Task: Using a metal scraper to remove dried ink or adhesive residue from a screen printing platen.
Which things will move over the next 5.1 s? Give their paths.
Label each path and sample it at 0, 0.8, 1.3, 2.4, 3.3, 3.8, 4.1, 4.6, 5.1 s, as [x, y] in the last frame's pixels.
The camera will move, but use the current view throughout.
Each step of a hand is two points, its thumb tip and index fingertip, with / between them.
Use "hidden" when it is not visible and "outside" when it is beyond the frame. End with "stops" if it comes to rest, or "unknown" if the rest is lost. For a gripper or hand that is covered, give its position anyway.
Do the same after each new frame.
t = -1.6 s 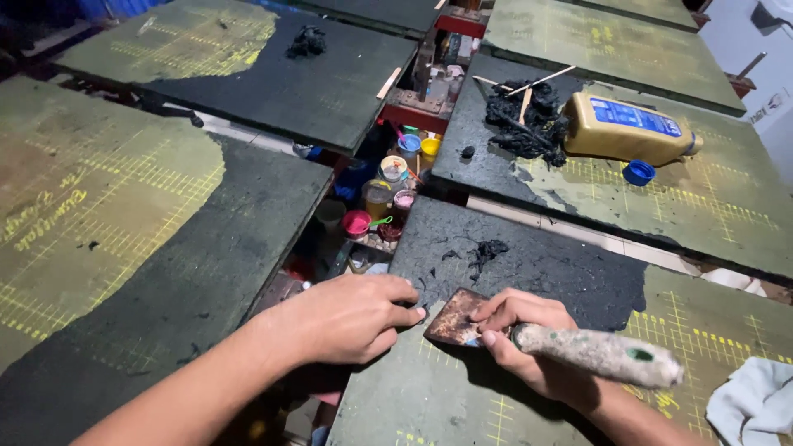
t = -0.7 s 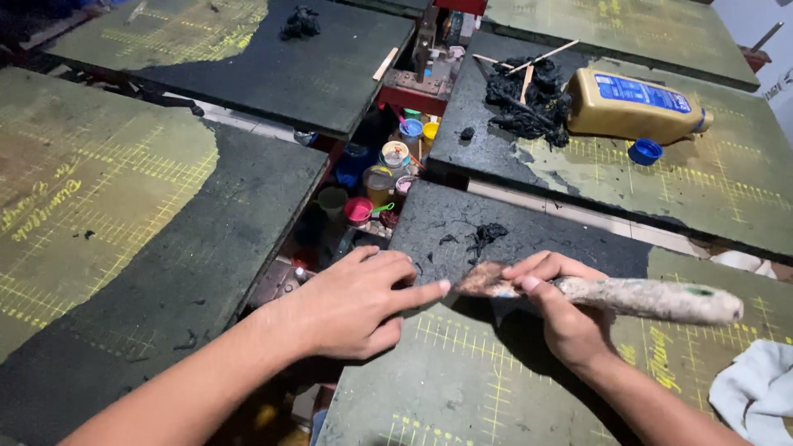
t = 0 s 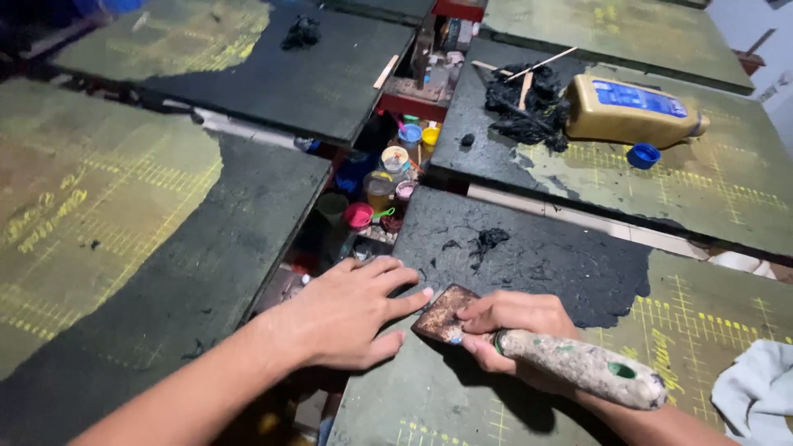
rusty metal scraper with paint-crusted handle: [527, 347] [574, 315] [535, 334] [558, 280] [554, 297] [555, 294] [550, 303] [562, 292] [555, 304]
left hand: [404, 337]/[429, 294] [399, 336]/[440, 315] [386, 331]/[421, 305] [403, 324]/[429, 296] stops
right hand: [466, 339]/[471, 335] [512, 305]/[516, 318] [473, 330]/[475, 336] [514, 295]/[492, 272] [504, 307]/[491, 300] [507, 303]/[496, 301] [494, 309]/[489, 305] [516, 300]/[502, 295] [500, 309]/[493, 306]

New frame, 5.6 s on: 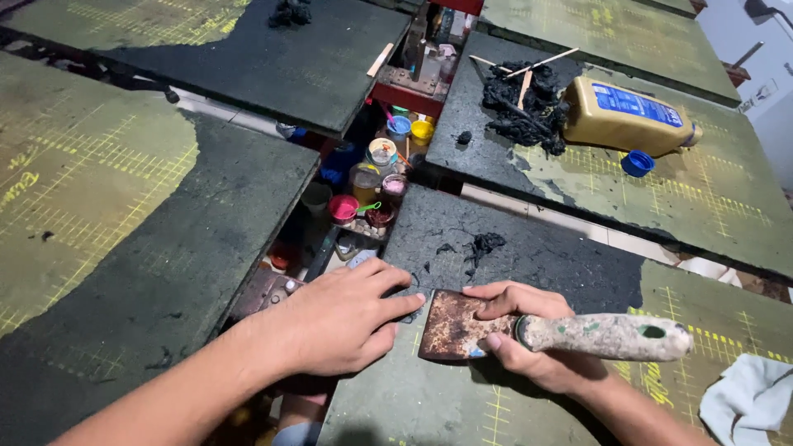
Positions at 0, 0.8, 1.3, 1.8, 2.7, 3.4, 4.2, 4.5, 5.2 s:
rusty metal scraper with paint-crusted handle: [548, 333] [552, 324] [542, 322] [545, 313] [545, 325] [545, 325] [543, 324] [539, 320] [544, 331]

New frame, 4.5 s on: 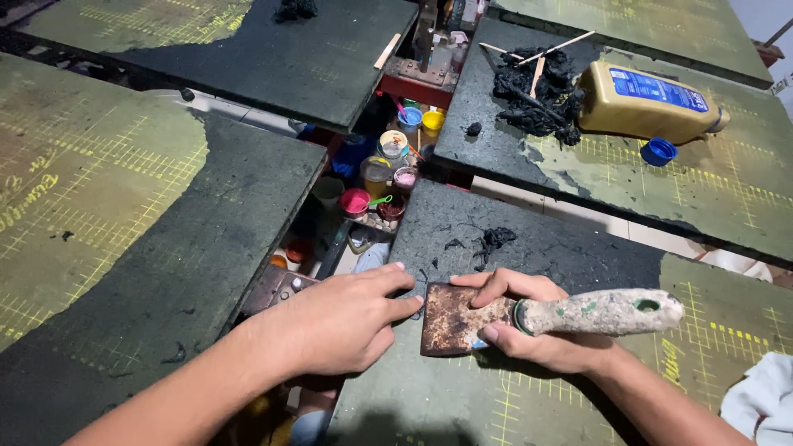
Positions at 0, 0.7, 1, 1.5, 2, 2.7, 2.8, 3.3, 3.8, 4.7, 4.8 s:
rusty metal scraper with paint-crusted handle: [546, 317] [551, 329] [547, 323] [548, 330] [587, 295] [517, 306] [523, 327] [545, 361] [537, 340] [521, 321] [519, 316]
left hand: [387, 327]/[416, 304] [391, 328]/[419, 304] [387, 331]/[420, 299] [384, 327]/[417, 305] [390, 309]/[414, 294] [438, 319]/[405, 336] [443, 336]/[425, 350] [401, 248]/[402, 257] [403, 308]/[416, 290] [418, 379]/[442, 319] [413, 380]/[438, 315]
right hand: [484, 330]/[479, 310] [481, 333]/[484, 322] [479, 330]/[481, 318] [479, 331]/[483, 322] [533, 295]/[516, 274] [568, 438]/[543, 342] [554, 386]/[506, 299] [557, 385]/[516, 337] [519, 368]/[500, 311] [507, 345]/[487, 294] [504, 343]/[488, 293]

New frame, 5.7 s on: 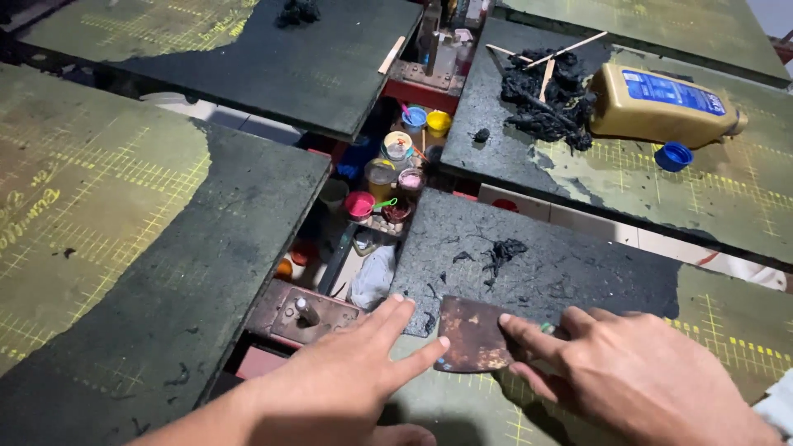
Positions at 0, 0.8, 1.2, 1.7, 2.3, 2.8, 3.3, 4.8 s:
rusty metal scraper with paint-crusted handle: [530, 341] [519, 348] [550, 353] [533, 352] [527, 345] [520, 350] [544, 351] [523, 350]
left hand: [435, 442]/[445, 341] [429, 436]/[418, 314] [435, 404]/[423, 348] outside/[454, 358] [433, 391]/[428, 293] [426, 386]/[426, 297] stops
right hand: [512, 375]/[502, 310] [500, 372]/[499, 327] [548, 376]/[525, 330] [528, 386]/[509, 319] [526, 363]/[528, 330] [520, 365]/[523, 340] [534, 368]/[521, 325] [524, 367]/[539, 352]

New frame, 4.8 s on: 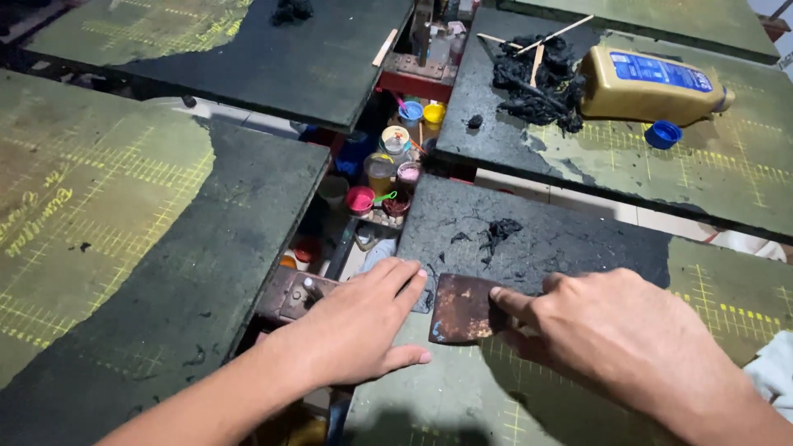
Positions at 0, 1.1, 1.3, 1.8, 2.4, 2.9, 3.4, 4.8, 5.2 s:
rusty metal scraper with paint-crusted handle: [518, 317] [562, 303] [571, 275] [533, 322] [515, 318] [520, 313] [524, 319] [542, 330] [530, 310]
left hand: [428, 358]/[424, 273] [423, 348]/[428, 253] [407, 329]/[419, 264] [409, 380]/[454, 316] [415, 384]/[439, 322] [417, 388]/[442, 319] [396, 376]/[418, 282] [411, 330]/[432, 284] [417, 326]/[423, 291]
right hand: [519, 332]/[533, 318] [580, 326]/[538, 292] [572, 294]/[613, 303] [511, 335]/[487, 289] [493, 343]/[479, 286] [502, 342]/[480, 282] [507, 339]/[489, 286] [524, 358]/[508, 308] [515, 342]/[489, 286]

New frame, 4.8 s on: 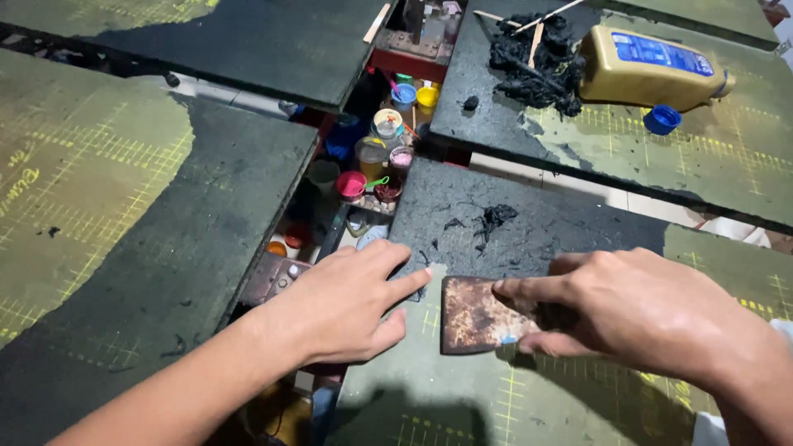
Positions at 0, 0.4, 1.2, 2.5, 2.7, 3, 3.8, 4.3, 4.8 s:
rusty metal scraper with paint-crusted handle: [538, 317] [526, 296] [521, 290] [501, 302] [500, 302] [550, 281] [530, 281] [530, 268] [516, 273]
left hand: [403, 317]/[426, 269] [410, 313]/[416, 277] [398, 295]/[421, 249] [388, 323]/[417, 280] [385, 324]/[415, 281] [378, 308]/[406, 267] [394, 307]/[425, 264] [509, 431]/[509, 336] [481, 373]/[491, 329]
right hand: [519, 346]/[503, 294] [510, 329]/[484, 272] [507, 318]/[479, 261] [482, 327]/[538, 309] [480, 325]/[474, 277] [521, 329]/[495, 258] [531, 278]/[503, 245] [524, 295]/[487, 245] [502, 295]/[480, 254]

